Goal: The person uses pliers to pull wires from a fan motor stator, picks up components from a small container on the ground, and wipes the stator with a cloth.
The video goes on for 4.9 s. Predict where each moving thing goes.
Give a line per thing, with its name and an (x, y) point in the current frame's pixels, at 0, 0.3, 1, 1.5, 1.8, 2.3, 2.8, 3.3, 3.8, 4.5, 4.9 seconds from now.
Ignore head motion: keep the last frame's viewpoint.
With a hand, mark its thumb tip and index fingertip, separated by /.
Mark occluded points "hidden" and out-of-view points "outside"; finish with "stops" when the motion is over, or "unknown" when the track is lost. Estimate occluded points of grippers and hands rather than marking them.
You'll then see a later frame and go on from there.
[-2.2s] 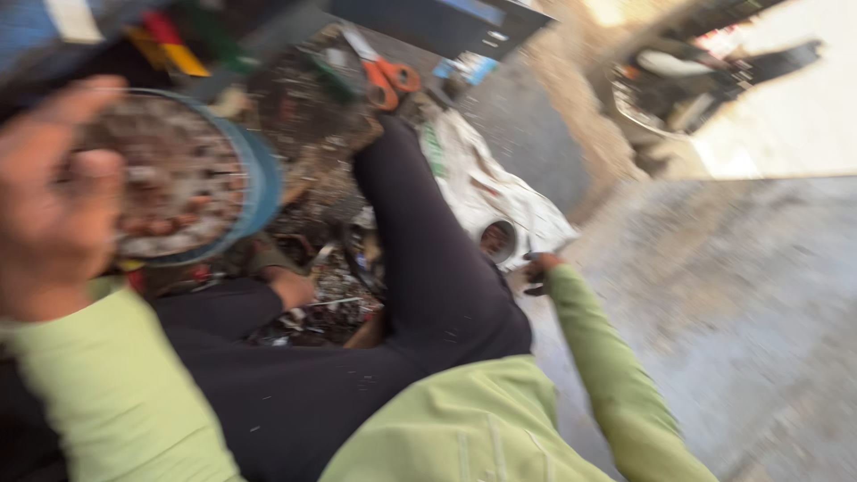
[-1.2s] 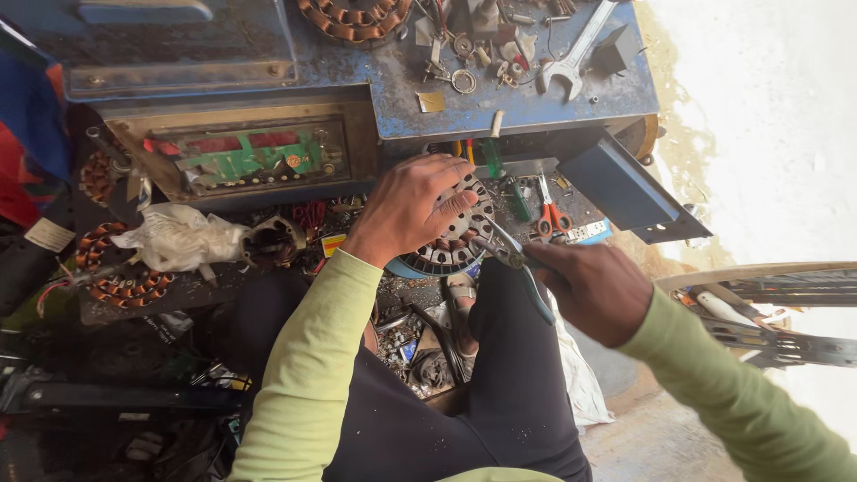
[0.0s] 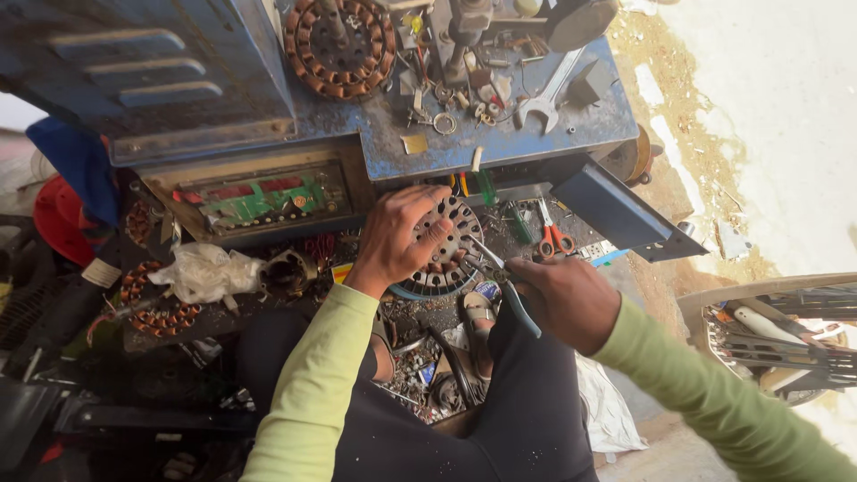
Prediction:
blue-handled needle-nose pliers: (503, 277) (498, 279) (489, 271) (492, 281) (484, 286) (574, 315) (579, 429) (619, 434) (517, 333) (507, 329) (521, 333)
round slotted steel fan stator: (437, 241) (439, 242) (440, 242) (442, 244) (439, 245) (438, 244) (426, 227) (447, 247) stops
left hand: (453, 226)/(446, 193) (454, 227)/(445, 190) (457, 227)/(447, 190) (457, 219)/(449, 191) (451, 213)/(445, 200) (452, 217)/(443, 196) (425, 251)/(420, 246) (447, 255)/(440, 254) (451, 257)/(444, 242) (471, 238)/(469, 238) (480, 233)/(479, 223)
right hand: (523, 291)/(508, 266) (516, 296)/(503, 268) (523, 290)/(489, 273) (519, 326)/(504, 309) (499, 321)/(494, 299) (579, 369)/(575, 347) (579, 450)/(571, 439) (615, 445)/(605, 424) (557, 385)/(506, 354) (544, 383)/(495, 352) (554, 388)/(500, 349)

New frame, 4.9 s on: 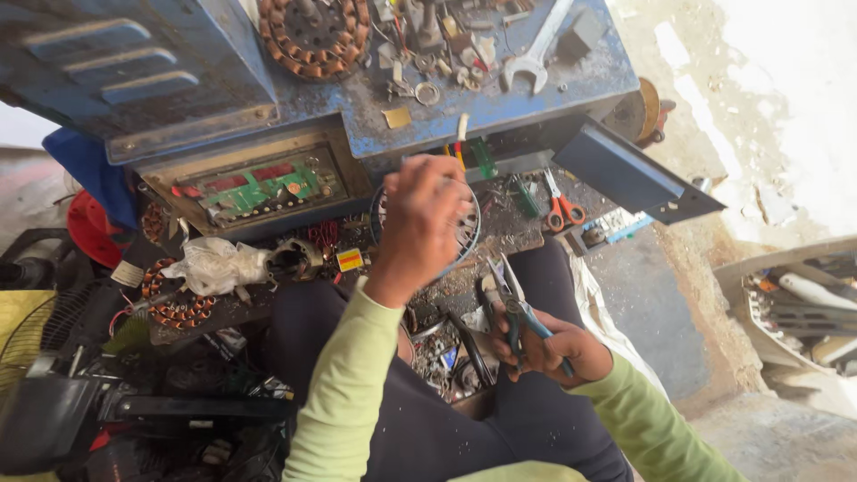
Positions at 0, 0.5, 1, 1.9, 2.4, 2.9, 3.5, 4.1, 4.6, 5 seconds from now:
blue-handled needle-nose pliers: (516, 305) (488, 291) (496, 270) (490, 270) (484, 268) (484, 260) (464, 247) (464, 254) (475, 251) (469, 257)
round slotted steel fan stator: (426, 218) (431, 212) (442, 210) (442, 213) (442, 210) (438, 212) (444, 216) (442, 212) stops
left hand: (464, 203)/(462, 192) (440, 240)/(433, 235) (437, 244)/(430, 235) (432, 240)/(427, 235) (431, 239)/(427, 230) (431, 242)/(426, 236) (435, 243)/(430, 234) (434, 243)/(431, 235) (432, 239)/(428, 231) (428, 229)/(424, 222)
right hand: (550, 358)/(495, 322) (526, 336)/(484, 315) (535, 304)/(494, 297) (527, 304)/(496, 295) (510, 310)/(478, 277) (499, 282)/(480, 243) (488, 276)/(472, 242) (475, 264)/(474, 246) (505, 283)/(485, 257) (521, 296)/(464, 281)

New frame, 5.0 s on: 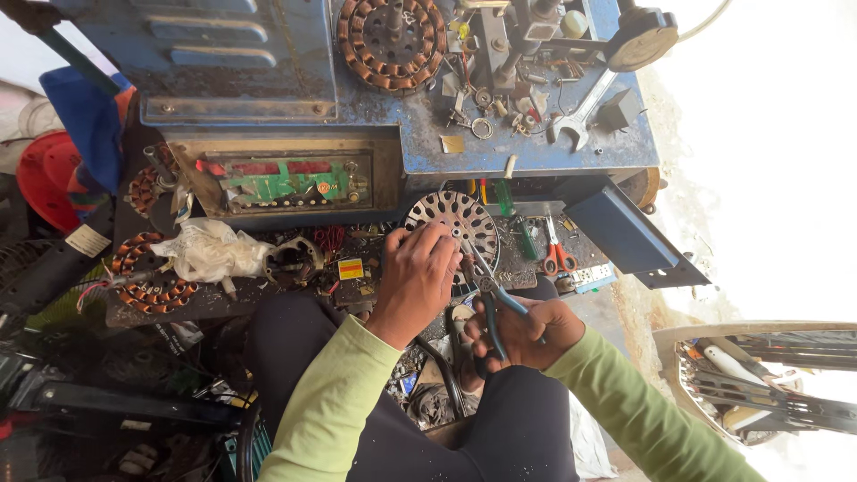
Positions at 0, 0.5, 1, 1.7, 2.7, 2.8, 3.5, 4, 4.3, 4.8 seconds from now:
blue-handled needle-nose pliers: (490, 288) (491, 289) (489, 286) (530, 305) (548, 454) (555, 449) (575, 455) (532, 343) (564, 352) (579, 361)
round slotted steel fan stator: (451, 234) (451, 233) (454, 234) (455, 238) (421, 209) (429, 217) (428, 221) (428, 221) hidden hidden
left hand: (457, 255)/(453, 248) (463, 249)/(455, 246) (458, 216)/(456, 196) (468, 202)/(465, 183) (433, 240)/(434, 239) (440, 240)/(439, 239) (571, 405)/(568, 389) (542, 331)/(546, 335) (557, 337)/(567, 347) (549, 353)/(573, 364)
right hand: (539, 334)/(481, 311) (522, 336)/(475, 301) (498, 330)/(496, 316) (526, 350)/(525, 331) (552, 469)/(539, 457) (557, 465)/(542, 453) (574, 473)/(565, 444) (557, 392)/(537, 363) (503, 377)/(500, 362) (497, 355)/(496, 355)

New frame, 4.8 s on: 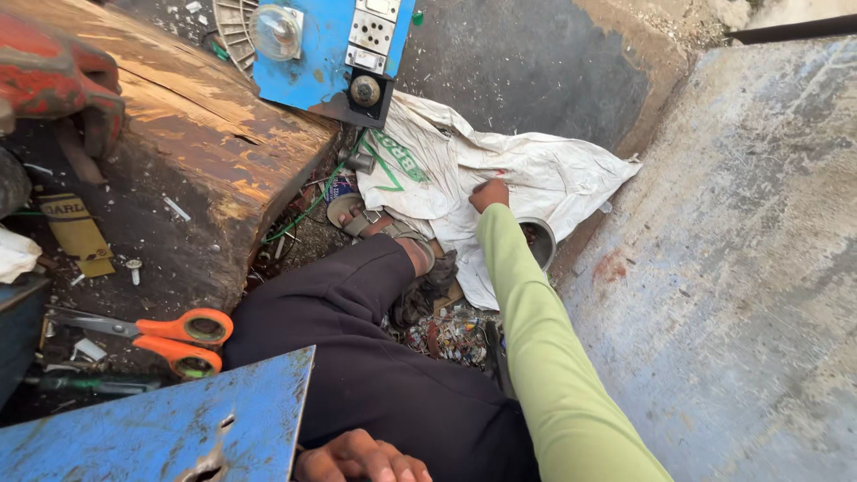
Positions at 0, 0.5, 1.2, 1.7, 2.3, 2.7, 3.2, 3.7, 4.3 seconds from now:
blue-handled needle-nose pliers: outside (376, 481) (365, 433) (359, 457) (366, 447) (370, 449) (358, 437) (363, 457) (355, 439)
left hand: (330, 473)/(359, 476) outside/(358, 479) (319, 437)/(345, 454) (322, 464)/(345, 463) (325, 451)/(351, 465) (336, 452)/(352, 461) (339, 436)/(350, 446) (328, 463)/(352, 473) (321, 447)/(353, 455)
right hand: (466, 194)/(468, 189) (529, 269)/(524, 257) (522, 166)/(522, 143) (543, 260)/(535, 248) (470, 213)/(482, 173) (483, 211)/(494, 170) (513, 219)/(512, 201) (480, 209)/(488, 173) (508, 190)/(506, 172)

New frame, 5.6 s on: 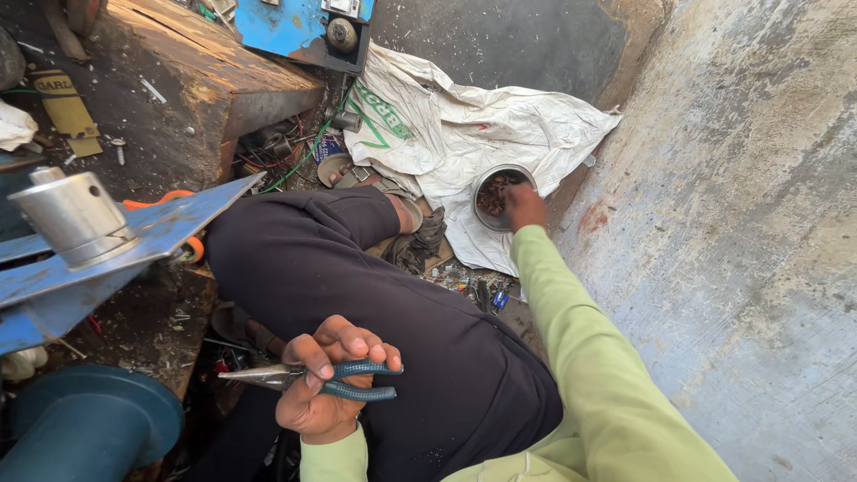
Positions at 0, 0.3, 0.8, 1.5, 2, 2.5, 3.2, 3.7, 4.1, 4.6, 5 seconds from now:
blue-handled needle-nose pliers: (319, 379) (317, 389) (321, 400) outside (336, 478) outside outside outside outside stops
small steel bowl of copper scraps: (503, 195) (510, 196) (490, 185) (473, 158) (462, 270) stops
left hand: (314, 370)/(327, 378) (316, 381)/(328, 385) (325, 387)/(343, 384) (273, 475)/(279, 468) (293, 442)/(308, 433) outside outside outside outside outside outside
right hand: (505, 189)/(502, 184) (524, 186)/(536, 174) (500, 194)/(502, 184) (486, 173)/(519, 154) outside outside outside outside outside outside outside

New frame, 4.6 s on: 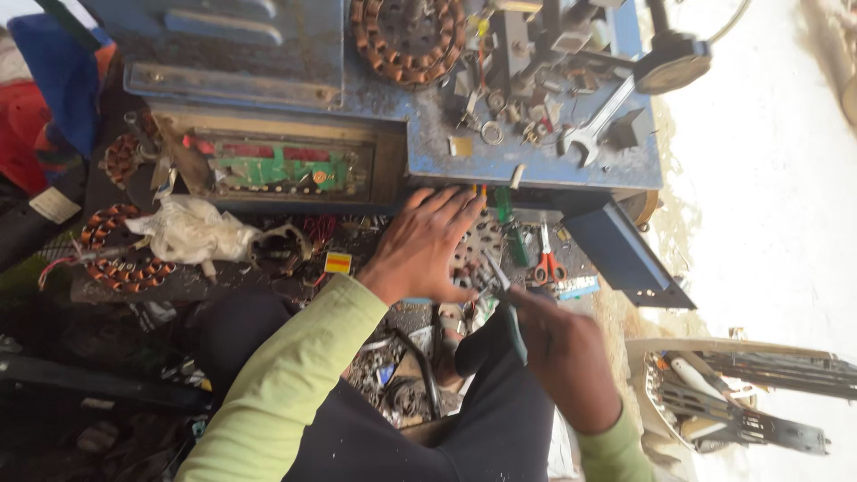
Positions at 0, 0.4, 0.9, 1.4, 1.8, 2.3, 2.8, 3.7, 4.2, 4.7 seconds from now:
blue-handled needle-nose pliers: (508, 297) (496, 298) (496, 274) (493, 281) (496, 276) (585, 343) (543, 409) (496, 316) (509, 312) (503, 303)
round slotted steel fan stator: (458, 248) (463, 247) (464, 240) (465, 239) (467, 236) (473, 228) (466, 227) (464, 237) stops
left hand: (473, 295)/(478, 190) (473, 290)/(478, 183) (478, 279)/(482, 180) (475, 282)/(477, 179) (477, 280)/(473, 175) (483, 280)/(485, 230) (465, 254)/(456, 251) (449, 272)/(446, 266) stops
right hand: (529, 321)/(515, 292) (518, 323)/(511, 294) (528, 283)/(512, 265) (509, 327)/(505, 312) (501, 314)/(500, 299) (572, 379)/(569, 355) (547, 417)/(535, 403) (526, 361)/(481, 336) (545, 354)/(503, 337) (532, 341)/(494, 323)

